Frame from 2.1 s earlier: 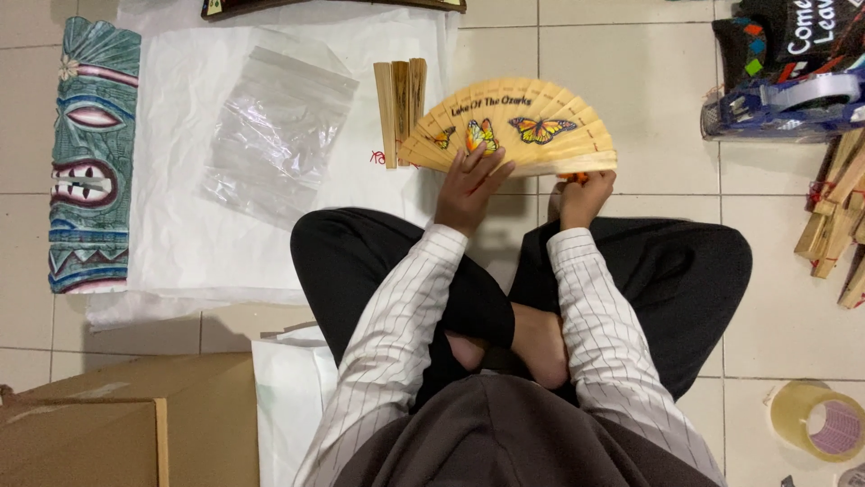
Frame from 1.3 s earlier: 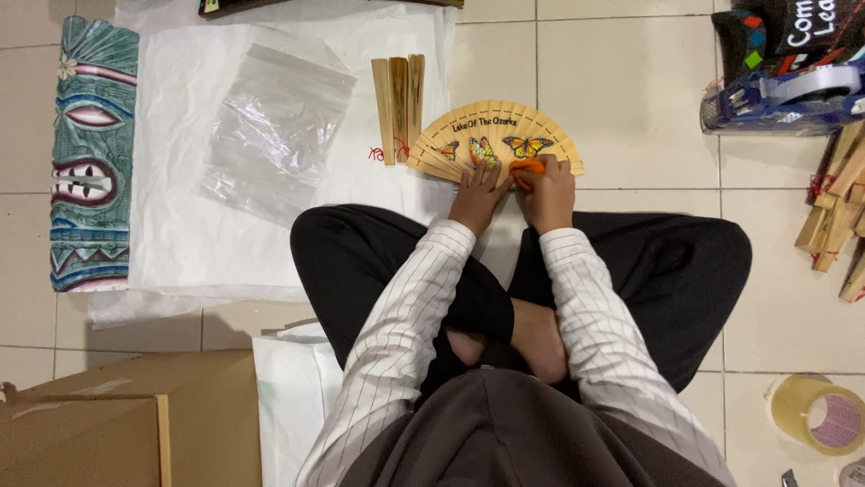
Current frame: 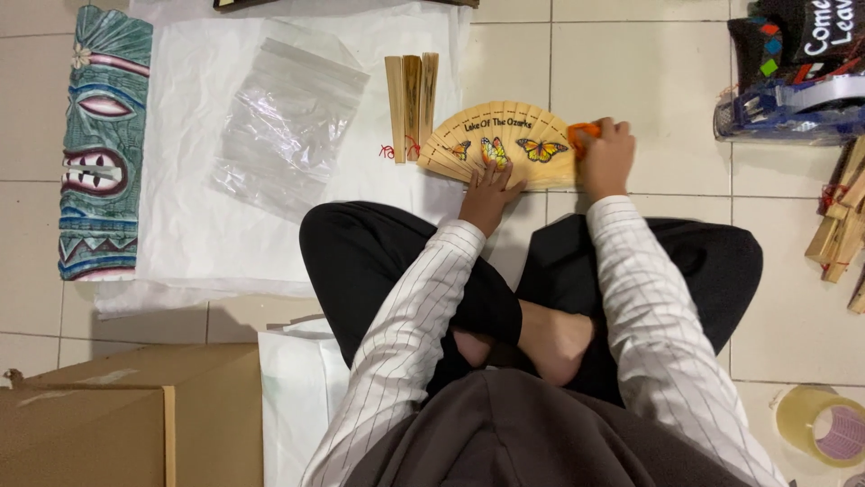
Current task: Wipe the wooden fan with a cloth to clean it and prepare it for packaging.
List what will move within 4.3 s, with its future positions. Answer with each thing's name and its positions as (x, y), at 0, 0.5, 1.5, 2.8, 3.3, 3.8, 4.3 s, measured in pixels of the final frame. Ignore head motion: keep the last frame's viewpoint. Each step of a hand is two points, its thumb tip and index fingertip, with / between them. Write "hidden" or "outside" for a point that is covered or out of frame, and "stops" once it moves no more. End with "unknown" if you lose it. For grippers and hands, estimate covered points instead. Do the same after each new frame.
orange cloth: (582, 137) (625, 161) (581, 171) stops
left hand: (501, 201)/(526, 184) (520, 200)/(512, 174) (497, 199)/(502, 177) (506, 191)/(489, 191) (507, 207)/(484, 198) (499, 202)/(492, 203) (491, 196)/(492, 201)
right hand: (579, 146)/(574, 140) (643, 173)/(636, 157) (591, 183)/(579, 160) (591, 186)/(581, 163) (593, 187)/(582, 163) (593, 186)/(583, 163) (588, 190)/(581, 171)

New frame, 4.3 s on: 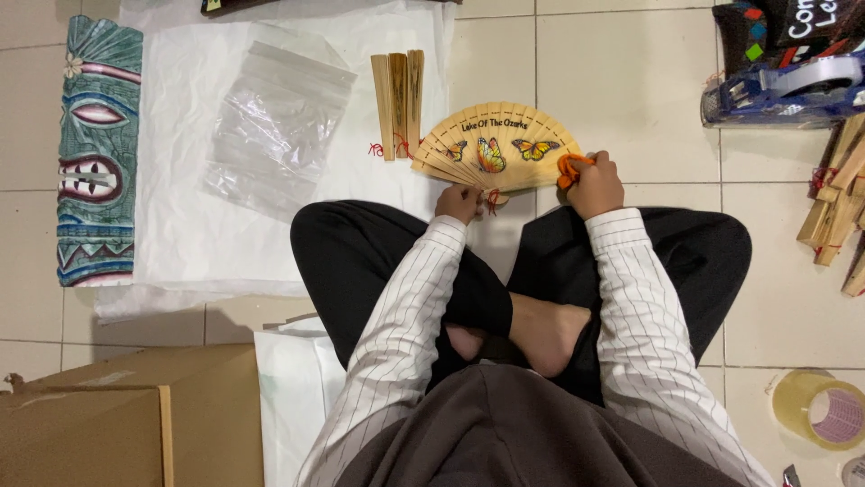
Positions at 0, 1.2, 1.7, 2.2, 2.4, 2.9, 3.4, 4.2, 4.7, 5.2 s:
wooden folding fan with butterfly print: (497, 143) (485, 131) (514, 129) (519, 140) (504, 133) (525, 154) (507, 143) (468, 125) (488, 133) (487, 133)
orange cloth: (572, 169) (512, 187) (505, 156) (536, 122) (660, 101) (635, 121) (608, 137) (648, 139) (542, 147) (628, 128)
left hand: (481, 192)/(483, 196) (486, 166)/(474, 157) (501, 181)/(495, 164) (502, 187)/(496, 175) (486, 177)/(483, 180) (500, 179)/(510, 179) (496, 178)/(513, 173) (454, 164)/(453, 152) (478, 170)/(471, 161) (469, 163)/(463, 157)
right hand: (577, 182)/(570, 163) (515, 203)/(506, 184) (502, 177)/(494, 172) (528, 134)/(533, 120) (643, 100)/(653, 87) (636, 139)/(622, 111) (613, 148)/(597, 151) (658, 147)/(649, 121) (550, 157)/(538, 146) (624, 152)/(619, 125)

